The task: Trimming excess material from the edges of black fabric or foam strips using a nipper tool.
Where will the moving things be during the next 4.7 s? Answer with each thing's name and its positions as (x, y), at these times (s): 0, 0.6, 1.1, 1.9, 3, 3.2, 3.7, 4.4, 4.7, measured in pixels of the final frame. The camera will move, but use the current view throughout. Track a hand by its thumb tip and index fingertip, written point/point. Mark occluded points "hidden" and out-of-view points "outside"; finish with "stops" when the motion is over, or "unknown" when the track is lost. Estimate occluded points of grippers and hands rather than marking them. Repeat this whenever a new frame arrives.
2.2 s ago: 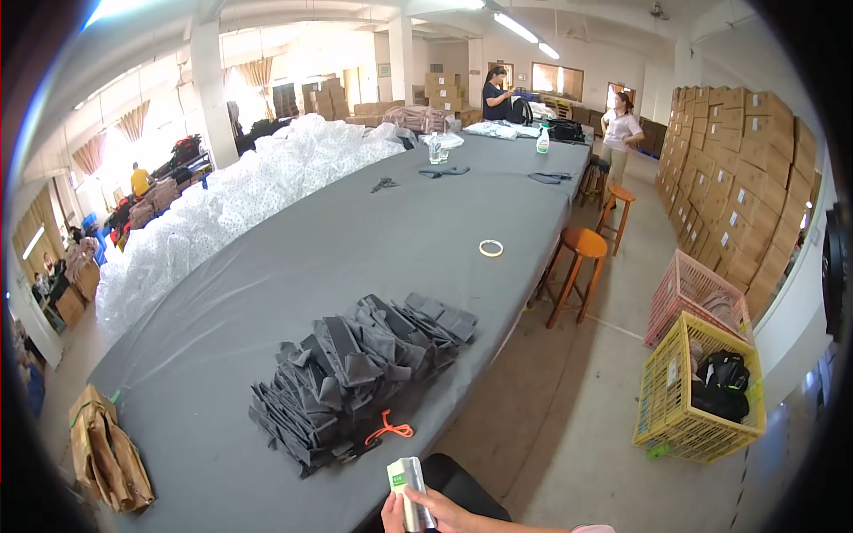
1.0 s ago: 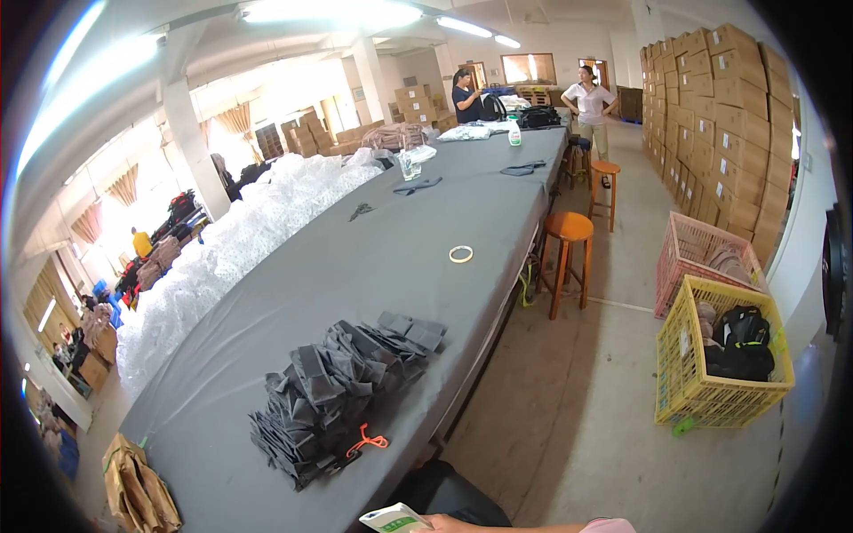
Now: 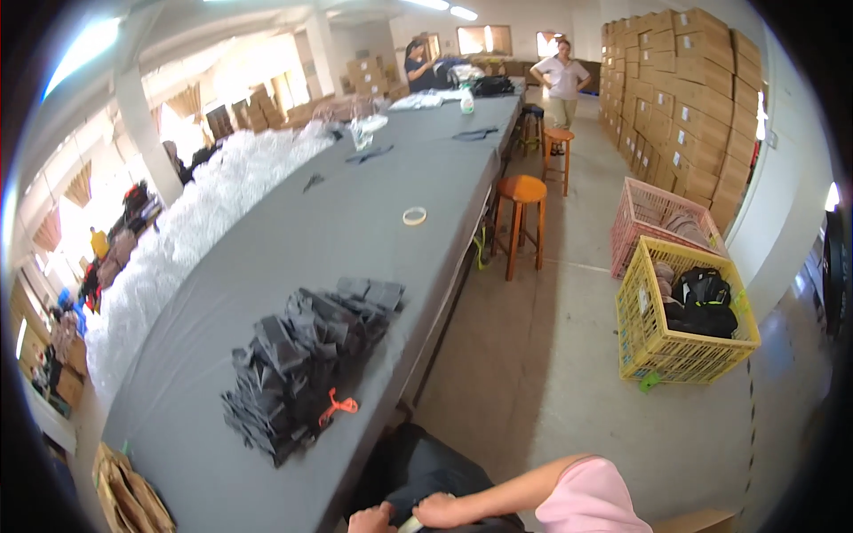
thread nippers with orange cord: (316, 428) (316, 428) (316, 428) (345, 425) (370, 470) (362, 468) (308, 463) (322, 453) (329, 448)
black fabric strip: hidden hidden hidden hidden (267, 456) (252, 485) (302, 481) (308, 479) (323, 463)
left hand: (390, 528)/(389, 511) outside/(397, 518) (364, 504)/(364, 494) (253, 433)/(249, 444) (264, 458)/(252, 452) (256, 491)/(238, 482) (310, 481)/(296, 482) (306, 490)/(296, 482) (322, 472)/(315, 463)
right hand: (421, 518)/(424, 517) (414, 525)/(414, 524) (350, 459)/(344, 453) (354, 437)/(346, 429) (352, 474)/(353, 485) (352, 470)/(348, 475) (296, 484)/(291, 456) (320, 468)/(297, 452) (348, 461)/(329, 440)

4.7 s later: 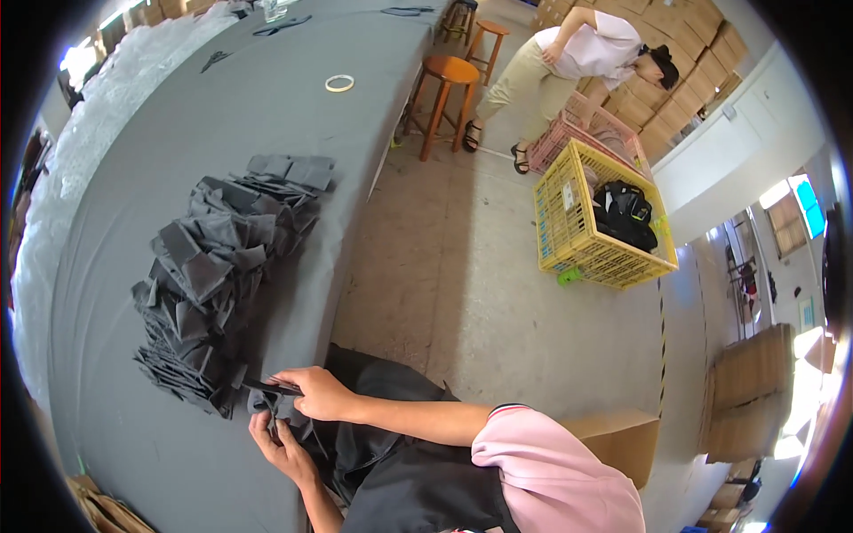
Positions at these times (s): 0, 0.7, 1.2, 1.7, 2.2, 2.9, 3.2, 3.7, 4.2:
thread nippers with orange cord: (276, 388) (345, 384) (305, 403) (308, 406) (299, 419) hidden hidden hidden hidden
black fabric strip: (276, 409) (324, 423) (313, 447) (315, 446) (317, 447) (318, 469) (320, 470) stops
left hand: (277, 421)/(266, 412) (276, 388)/(307, 400) (269, 408)/(303, 416) (268, 410)/(304, 422) (272, 411)/(304, 420) (289, 415)/(321, 434) (296, 416)/(326, 436) (299, 419)/(331, 437) (304, 418)/(333, 441)
right hand: (304, 399)/(273, 377) (327, 394)/(324, 381) (292, 419)/(287, 407) (319, 409)/(299, 392) (319, 418)/(296, 409) (325, 433)/(317, 432) (328, 438)/(322, 435) (334, 440)/(325, 438) (334, 443)/(325, 441)

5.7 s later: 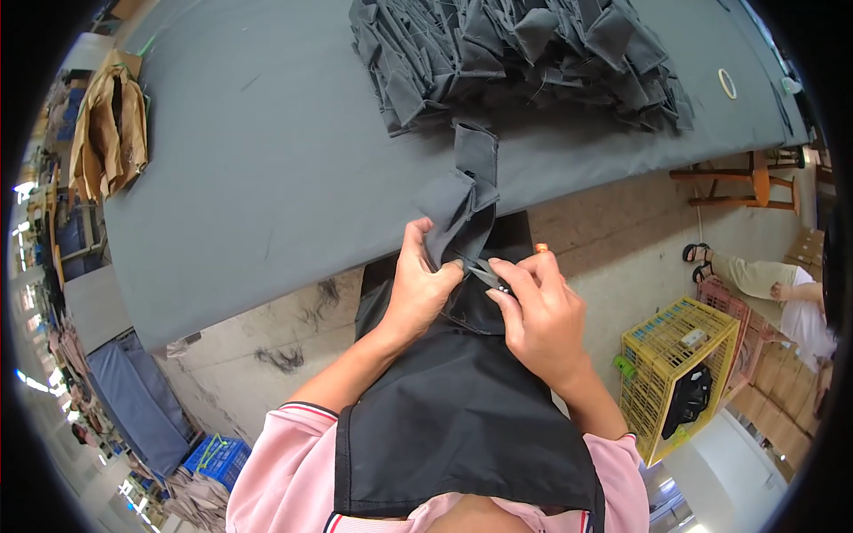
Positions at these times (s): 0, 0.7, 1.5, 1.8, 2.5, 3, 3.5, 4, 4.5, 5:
thread nippers with orange cord: (490, 278) (497, 259) (498, 275) (469, 266) (481, 236) (412, 201) (408, 184) (347, 149) (343, 145) (339, 140)
black fabric strip: (462, 213) (457, 205) (439, 212) (440, 212) (357, 207) (280, 179) stops
eyeglasses: hidden hidden hidden hidden hidden hidden (135, 167) (132, 170) (281, 88) (503, 162)
left hand: (461, 265)/(446, 223) (456, 248)/(441, 214) (413, 202)/(475, 210) (412, 201)/(477, 204) (338, 194)/(370, 180) (278, 173)/(277, 171) (131, 172)/(130, 176) (132, 174)/(138, 175) (266, 131)/(288, 101) (418, 266)/(461, 160)
right hand: (497, 295)/(501, 266) (503, 274)/(507, 252) (483, 281)/(496, 263) (460, 275)/(470, 256) (467, 246)/(477, 224) (398, 211)/(399, 194) (402, 193)/(397, 162) (358, 165)/(336, 136) (298, 175)/(230, 161) (484, 199)/(479, 170)

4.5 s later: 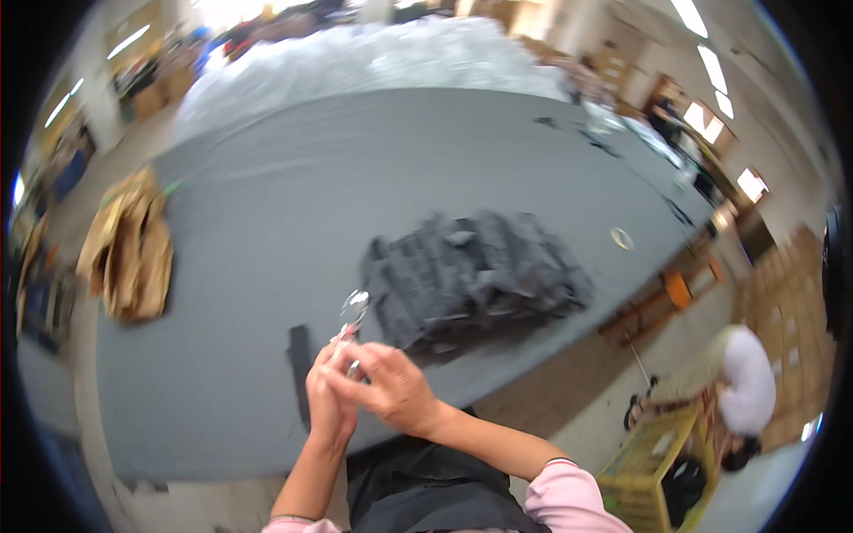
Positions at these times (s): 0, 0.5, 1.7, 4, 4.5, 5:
black fabric strip: (301, 373) (301, 373) (301, 373) (301, 373) (301, 373) (347, 382)
eyeglasses: (353, 326) (489, 376) (485, 406) hidden hidden hidden
left hand: (338, 351)/(348, 333) (470, 414)/(468, 377) (472, 396)/(478, 390) unknown
right hand: (362, 384)/(330, 367) (481, 392)/(484, 380) (496, 409)/(499, 400) unknown

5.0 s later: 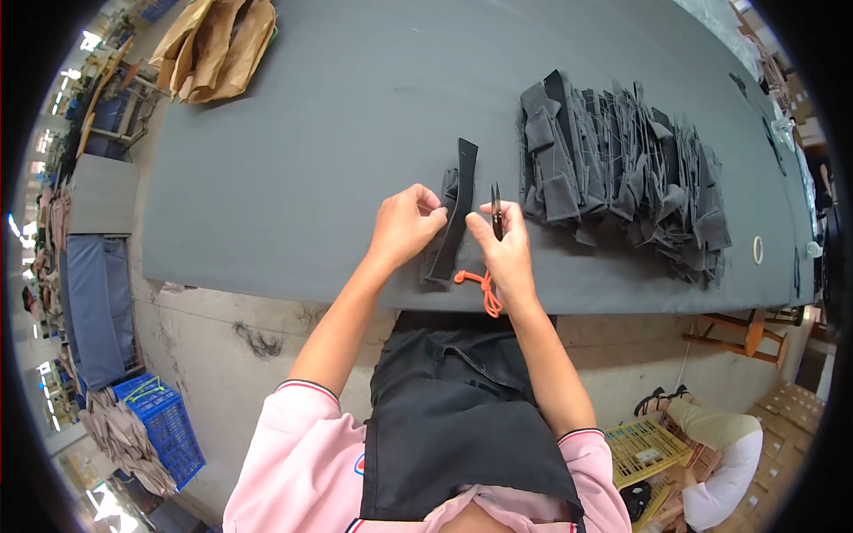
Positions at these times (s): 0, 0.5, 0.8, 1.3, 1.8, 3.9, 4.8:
thread nippers with orange cord: (497, 215) (530, 284) (517, 321) (517, 319) (512, 330) (480, 325) (519, 331)
black fabric strip: (452, 213) (461, 263) (473, 269) (488, 276) (480, 270) (488, 283) (497, 296)
left hand: (437, 213)/(431, 209) (452, 249)/(463, 219) (446, 238)/(484, 229) (455, 240)/(492, 237) (457, 242)/(474, 227) (480, 277)/(497, 289) (478, 270)/(495, 278)
right hand: (474, 215)/(485, 213) (506, 276)/(500, 277) (502, 325)/(520, 307) (514, 326)/(527, 311) (514, 339)/(522, 328) (482, 331)/(493, 315) (491, 334)/(503, 330)

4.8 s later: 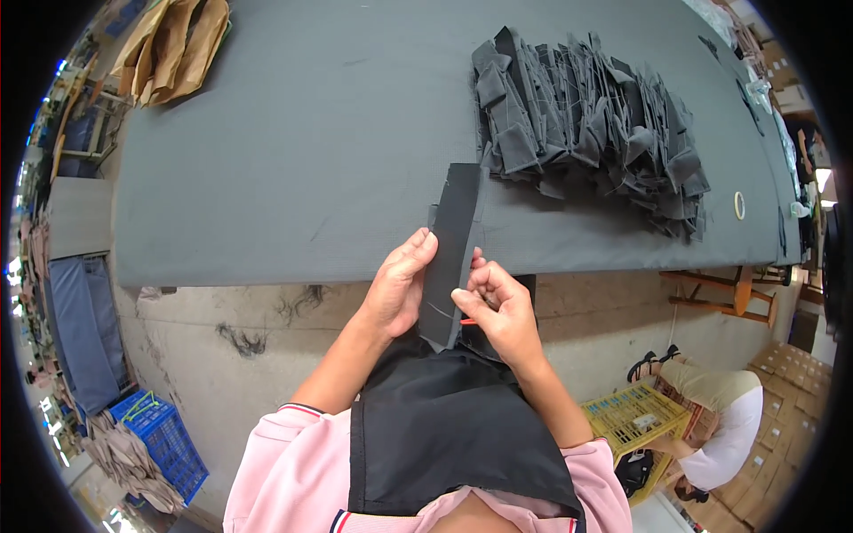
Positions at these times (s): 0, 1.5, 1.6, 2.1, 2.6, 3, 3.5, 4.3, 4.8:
thread nippers with orange cord: (485, 293) (499, 259) (499, 259) (521, 257) (528, 275) (484, 284) (476, 285) (521, 275) (548, 282)
black fabric strip: (450, 253) (466, 273) (468, 272) (468, 278) (440, 296) (441, 298) (444, 302) (464, 317) (466, 311)
left hand: (433, 232)/(452, 240) (459, 254)/(458, 253) (462, 257)/(460, 256) (462, 262)/(456, 244) (442, 240)/(477, 264) (459, 262)/(496, 259) (463, 273)/(501, 271) (470, 272)/(473, 273) (487, 284)/(499, 264)
right hand: (455, 299)/(468, 293) (498, 267)/(508, 250) (497, 266)/(508, 248) (501, 256)/(503, 247) (507, 274)/(525, 257) (484, 294)/(498, 273) (478, 292)/(489, 274) (493, 264)/(505, 255) (534, 277)/(544, 247)

